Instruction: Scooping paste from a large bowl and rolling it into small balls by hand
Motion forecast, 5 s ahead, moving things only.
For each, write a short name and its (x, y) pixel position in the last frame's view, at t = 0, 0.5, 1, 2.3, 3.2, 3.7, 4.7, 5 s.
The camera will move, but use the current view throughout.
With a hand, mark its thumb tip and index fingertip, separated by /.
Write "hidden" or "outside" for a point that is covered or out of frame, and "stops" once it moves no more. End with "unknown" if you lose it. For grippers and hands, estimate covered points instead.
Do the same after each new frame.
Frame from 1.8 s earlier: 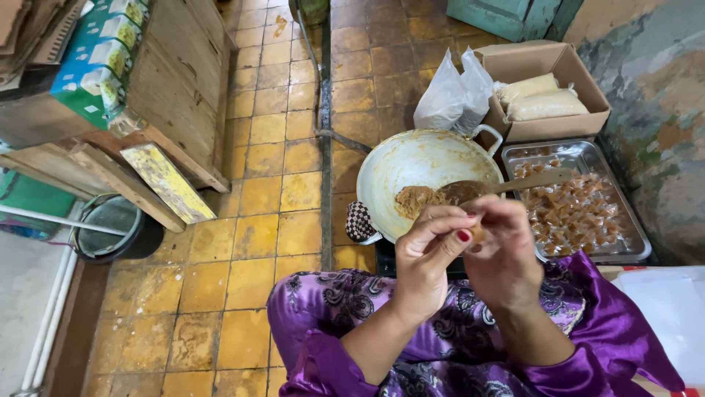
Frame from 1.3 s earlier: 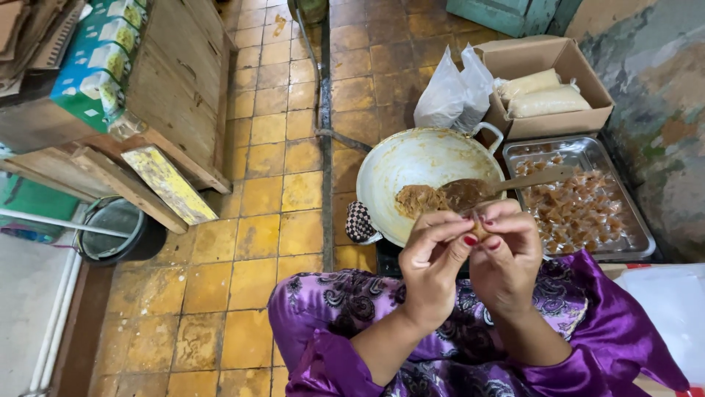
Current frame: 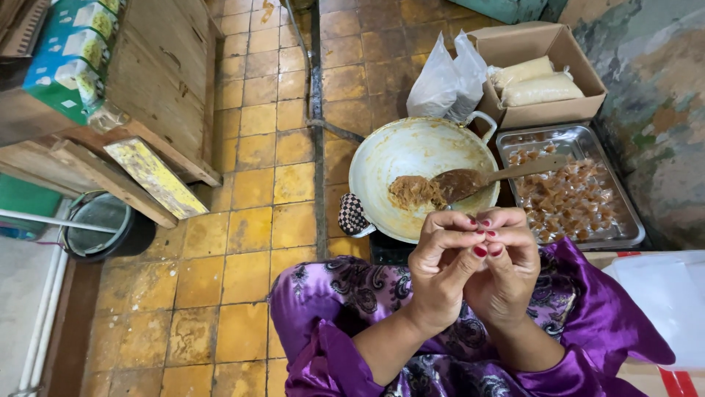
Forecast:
small metal spoon: (447, 206) (447, 206) (447, 206) (447, 206) (447, 209) (437, 209) (417, 209) (414, 207)
clear plastic wrapper with paste ball: hidden hidden hidden (654, 274) (366, 205) (371, 237) (360, 236) (356, 232)
left hand: (480, 249)/(480, 242) (450, 227)/(436, 207) (404, 234)/(399, 218) (555, 274)/(557, 257) (371, 207)/(375, 210) (381, 239)/(384, 242) (359, 244)/(360, 246) (353, 236)/(354, 237)
right hand: (493, 248)/(488, 242) (489, 219)/(482, 217) (665, 248)/(666, 240) (681, 268)/(679, 271) (460, 212)/(461, 215) (423, 206)/(416, 200) (418, 216)/(417, 213) (419, 213)/(412, 207)

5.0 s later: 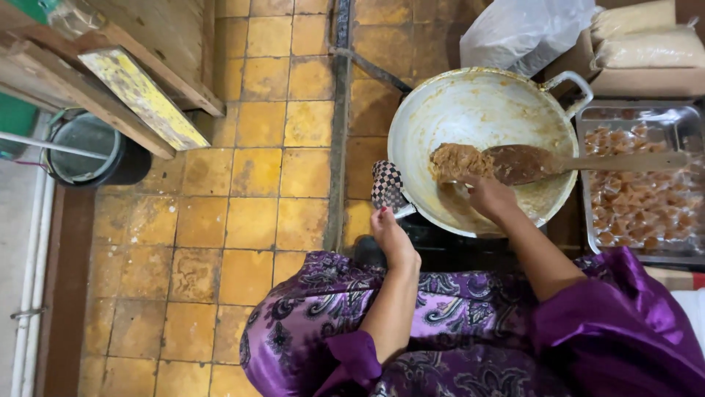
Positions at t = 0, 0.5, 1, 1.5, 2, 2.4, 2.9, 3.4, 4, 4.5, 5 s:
small metal spoon: (465, 184) (462, 187) (468, 188) (473, 189) (475, 200) (475, 195) (485, 200) (525, 208) (549, 232) (546, 234) (535, 225)
clear plastic wrapper with paste ball: (389, 203) (388, 201) (388, 202) (390, 201) (388, 201) (402, 203) (413, 205) (487, 218) (526, 226) (525, 225) (508, 218)
left hand: (386, 207)/(386, 207) (386, 205)/(388, 205) (388, 206)/(389, 205) (388, 205)/(389, 203) (389, 204)/(387, 202) (396, 205)/(393, 199) (416, 209)/(414, 195) (484, 223)/(474, 194) (530, 243)/(517, 203) (525, 240)/(515, 204) (507, 230)/(496, 197)
right hand: (469, 190)/(459, 181) (467, 192)/(460, 187) (481, 201)/(470, 190) (482, 202)/(484, 197) (483, 211)/(474, 203) (484, 206)/(482, 197) (506, 215)/(491, 199) (545, 240)/(544, 209) (559, 254)/(567, 230) (557, 254)/(563, 233) (549, 247)/(553, 228)

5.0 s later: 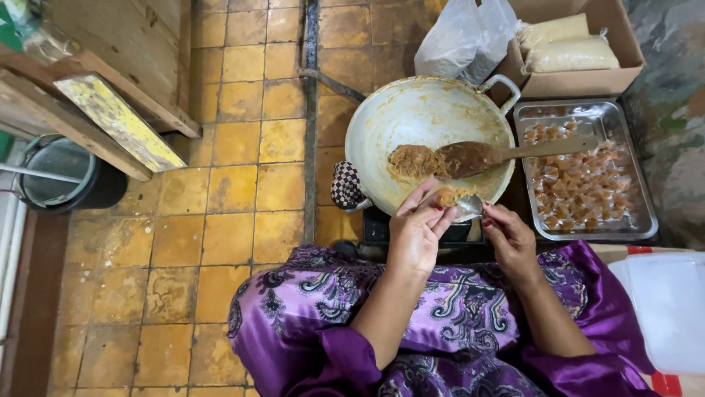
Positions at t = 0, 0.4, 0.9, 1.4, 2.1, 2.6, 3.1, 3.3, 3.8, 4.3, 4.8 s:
small metal spoon: (471, 205) (500, 166) (456, 187) (485, 209) stops
clear plastic wrapper with paste ball: (443, 197) (423, 184) (430, 184) (480, 210) (522, 253) (502, 256) (510, 243) (522, 260) (546, 299) (557, 310) (536, 267)
left hand: (441, 208)/(433, 181) (420, 196)/(405, 172) (422, 192)/(416, 174) (462, 201)/(465, 194) (495, 239)/(505, 230) (508, 272)/(507, 241) (526, 260)/(520, 235) (537, 277)/(531, 249) (545, 308)/(549, 284) (557, 319)/(560, 291) (531, 287)/(528, 248)
right hand: (485, 224)/(486, 205) (514, 201)/(513, 178) (466, 189)/(456, 181) (499, 224)/(495, 210) (548, 266)/(531, 243) (533, 279)/(534, 239) (534, 268)/(537, 262) (546, 277)/(552, 272) (570, 310)/(541, 234) (607, 330)/(532, 229) (572, 298)/(567, 258)

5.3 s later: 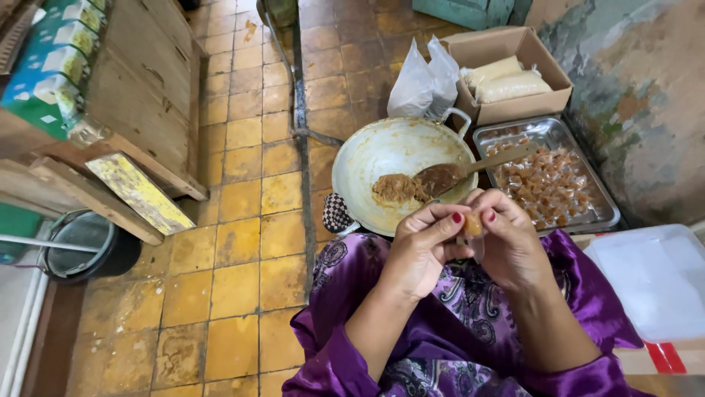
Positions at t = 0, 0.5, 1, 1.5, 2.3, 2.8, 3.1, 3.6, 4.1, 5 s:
clear plastic wrapper with paste ball: (470, 224) (469, 211) (462, 210) (469, 209) (480, 227) (479, 230) (473, 231) (478, 231) (477, 233) (472, 225)
left hand: (459, 217)/(465, 211) (458, 202)/(461, 200) (450, 203)/(456, 193) (456, 206)/(461, 193) (471, 230)/(474, 216) (474, 234)/(475, 220) (464, 226)/(472, 215) (473, 237)/(469, 219) (473, 239)/(471, 228) (461, 227)/(459, 223)
right hand: (486, 211)/(477, 213) (482, 196)/(479, 203) (470, 220)/(469, 197) (478, 214)/(478, 197) (490, 234)/(486, 220) (493, 234)/(487, 226) (499, 230)/(484, 214) (487, 236)/(483, 226) (485, 241)/(481, 232) (486, 225)/(486, 223)

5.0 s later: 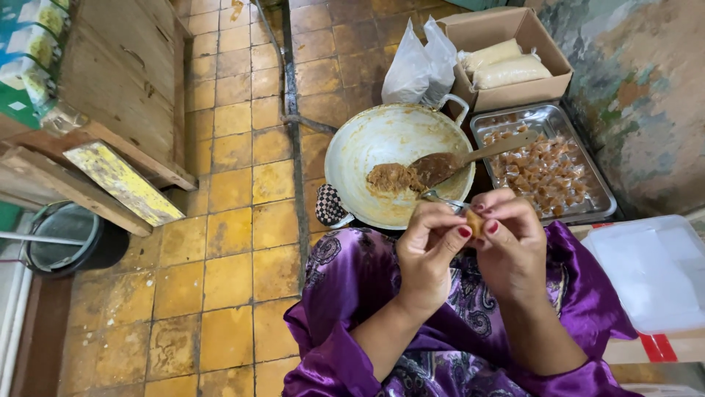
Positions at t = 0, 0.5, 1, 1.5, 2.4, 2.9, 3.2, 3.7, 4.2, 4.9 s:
clear plastic wrapper sheet: hidden hidden hidden hidden hidden hidden (642, 293) (611, 268) (498, 229) (432, 248)
left hand: (463, 225)/(461, 221) (475, 238)/(474, 227) (471, 237)/(471, 227) (452, 214)/(447, 199) (442, 218)/(444, 208) (443, 216)/(446, 208) (450, 218)/(453, 209) (545, 254)/(545, 238) (490, 226)/(489, 224) (424, 253)/(428, 243)
right hand: (489, 223)/(489, 220) (485, 238)/(484, 232) (482, 239)/(479, 233) (494, 211)/(491, 204) (632, 280)/(636, 274) (641, 277)/(639, 280) (671, 280)/(667, 277) (630, 258)/(626, 272) (644, 246)/(640, 268) (462, 209)/(464, 201)

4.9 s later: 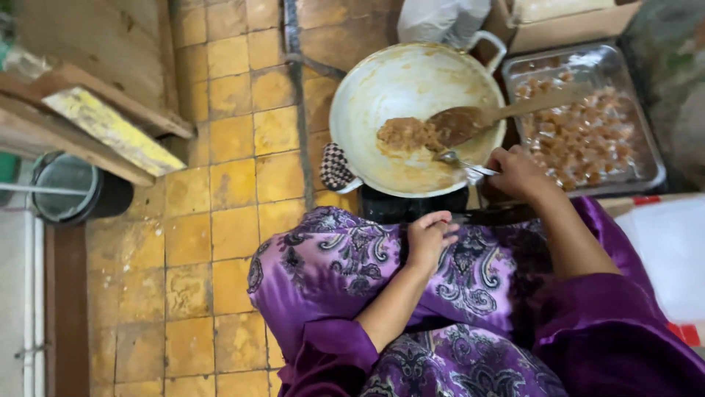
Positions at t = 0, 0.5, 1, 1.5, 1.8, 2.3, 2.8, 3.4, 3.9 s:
small metal spoon: (463, 164) (423, 138) (408, 144) (395, 150) (387, 148) (391, 150) (388, 144) (399, 145) (397, 140)
clear plastic wrapper sheet: (454, 221) (423, 212) (414, 216) (409, 217) stops
left hand: (445, 226)/(450, 215) (423, 212)/(427, 213) (408, 210)/(414, 211) (403, 206)/(410, 211) stops
right hand: (490, 177)/(493, 167) (451, 148)/(438, 144) (410, 147)/(404, 142) (415, 160)/(407, 152) (409, 163)/(404, 154) (413, 157)/(404, 152) (409, 155)/(400, 151) (427, 157)/(418, 152) (422, 157)/(420, 148)

